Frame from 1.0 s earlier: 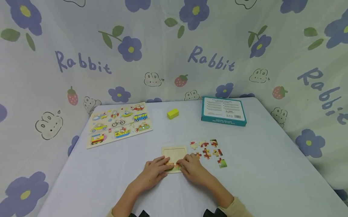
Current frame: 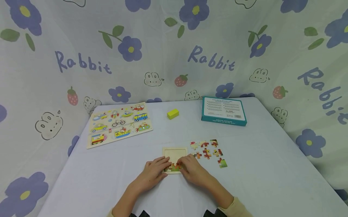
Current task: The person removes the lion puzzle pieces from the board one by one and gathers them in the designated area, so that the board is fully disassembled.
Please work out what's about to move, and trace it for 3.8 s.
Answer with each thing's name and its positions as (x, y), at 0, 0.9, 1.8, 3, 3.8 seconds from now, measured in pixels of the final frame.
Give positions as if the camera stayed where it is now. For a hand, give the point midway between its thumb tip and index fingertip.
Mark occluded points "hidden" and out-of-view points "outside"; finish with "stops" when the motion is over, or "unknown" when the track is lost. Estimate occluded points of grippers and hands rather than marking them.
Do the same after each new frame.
green and red jigsaw edge piece: (175, 168) (178, 167) (194, 163) (208, 165) (209, 165)
right hand: (175, 169) (178, 166) (194, 161) (208, 164) (209, 162)

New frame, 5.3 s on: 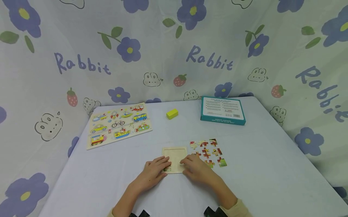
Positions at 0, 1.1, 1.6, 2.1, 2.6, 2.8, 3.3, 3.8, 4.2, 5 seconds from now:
orange and green jigsaw corner piece: (168, 169) (168, 169) (168, 168) (169, 165) (168, 166) (169, 166) (178, 162) (188, 158) (195, 158) (198, 165)
right hand: (179, 170) (168, 168) (167, 169) (168, 168) (168, 168) (169, 168) (178, 163) (189, 159) (195, 159) (198, 164)

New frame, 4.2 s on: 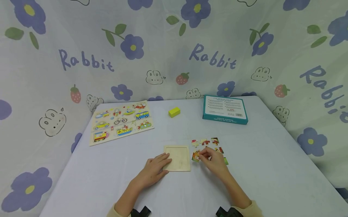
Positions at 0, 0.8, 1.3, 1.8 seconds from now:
orange and green jigsaw corner piece: (196, 157) (200, 163) stops

